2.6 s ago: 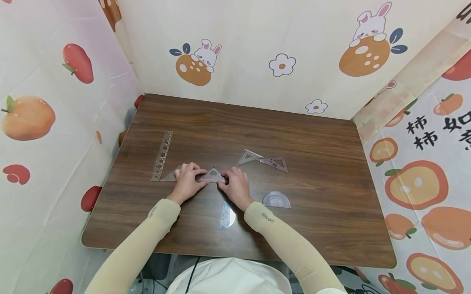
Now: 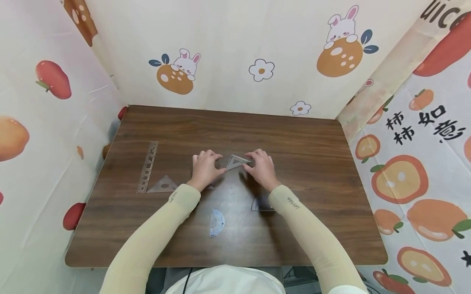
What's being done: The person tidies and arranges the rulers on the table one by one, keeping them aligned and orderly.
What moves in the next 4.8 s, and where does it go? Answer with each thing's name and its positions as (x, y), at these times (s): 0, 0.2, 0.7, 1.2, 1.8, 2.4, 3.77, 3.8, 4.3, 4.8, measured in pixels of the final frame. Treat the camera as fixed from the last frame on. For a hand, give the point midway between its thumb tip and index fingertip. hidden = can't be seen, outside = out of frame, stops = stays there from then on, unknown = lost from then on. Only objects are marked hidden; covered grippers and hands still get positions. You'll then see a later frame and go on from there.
small clear set square: (235, 162) (235, 162) (235, 162) (235, 161) (234, 162) (233, 162) (235, 162) (234, 163) (235, 170) (234, 178)
left hand: (224, 164) (226, 164) (228, 166) (229, 171) (230, 169) (228, 167) (229, 166) (229, 166) (230, 174) (229, 181)
right hand: (244, 161) (246, 160) (245, 160) (244, 162) (241, 163) (238, 164) (242, 165) (243, 166) (244, 174) (242, 181)

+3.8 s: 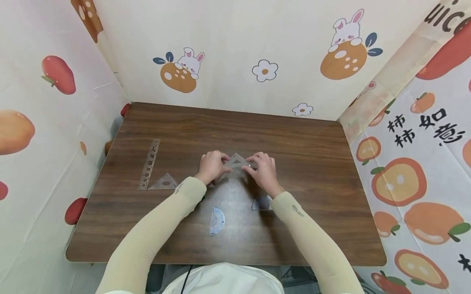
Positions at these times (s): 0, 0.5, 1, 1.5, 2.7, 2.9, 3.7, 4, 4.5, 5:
small clear set square: (236, 162) (238, 170) (237, 177) (235, 179) (235, 179) (235, 179) (244, 182) stops
left hand: (231, 165) (231, 173) (230, 180) (229, 183) (227, 184) (227, 184) (237, 176) (243, 178) (256, 188) (258, 205)
right hand: (244, 165) (245, 174) (243, 181) (242, 183) (240, 184) (240, 184) (254, 177) (261, 179) (271, 185) (274, 198)

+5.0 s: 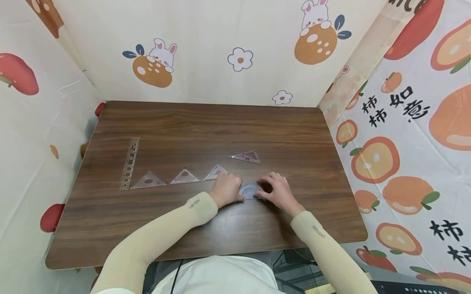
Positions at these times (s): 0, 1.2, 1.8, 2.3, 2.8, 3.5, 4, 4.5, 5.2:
clear protractor: (250, 192) (252, 192) (253, 192) (257, 180) (255, 170) (250, 170) stops
left hand: (241, 196) (243, 196) (243, 195) (247, 183) (246, 172) (242, 173) stops
right hand: (258, 188) (259, 194) (260, 193) (265, 183) (262, 172) (256, 171) stops

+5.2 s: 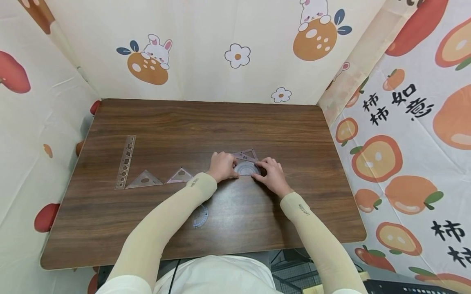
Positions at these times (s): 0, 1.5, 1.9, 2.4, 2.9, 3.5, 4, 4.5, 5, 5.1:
blue-tinted protractor: (200, 216) (200, 216) (200, 216) (200, 217) (202, 216) (209, 212) (215, 207) stops
left hand: (237, 173) (208, 180) (200, 197) (201, 213) (203, 216) (206, 211) (209, 208) (211, 207) stops
right hand: (253, 170) (228, 184) (218, 198) (217, 203) (218, 202) (220, 202) (221, 208) stops

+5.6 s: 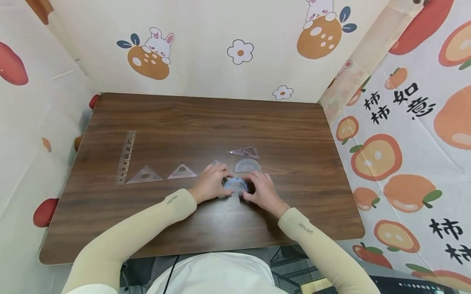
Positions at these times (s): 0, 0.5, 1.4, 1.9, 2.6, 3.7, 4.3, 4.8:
blue-tinted protractor: (235, 185) (260, 174) (277, 164) (273, 164) (273, 166) (270, 166) hidden hidden
left hand: (234, 186) (259, 174) (274, 165) (270, 166) (270, 167) (266, 161) (250, 148) (239, 150)
right hand: (243, 186) (267, 175) (282, 165) (278, 165) (278, 165) (275, 159) (266, 153) (261, 156)

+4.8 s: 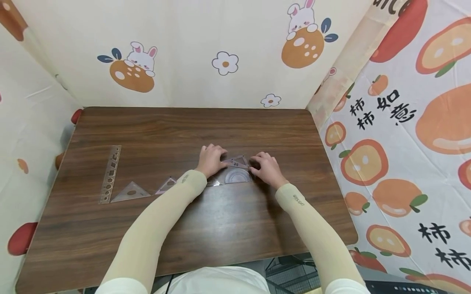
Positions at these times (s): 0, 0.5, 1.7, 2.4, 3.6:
narrow purple set square: (237, 163) (237, 161) (244, 156) (274, 159) (307, 167)
left hand: (228, 159) (226, 160) (234, 156) (259, 157) (287, 174)
right hand: (251, 164) (250, 165) (251, 159) (275, 160) (304, 171)

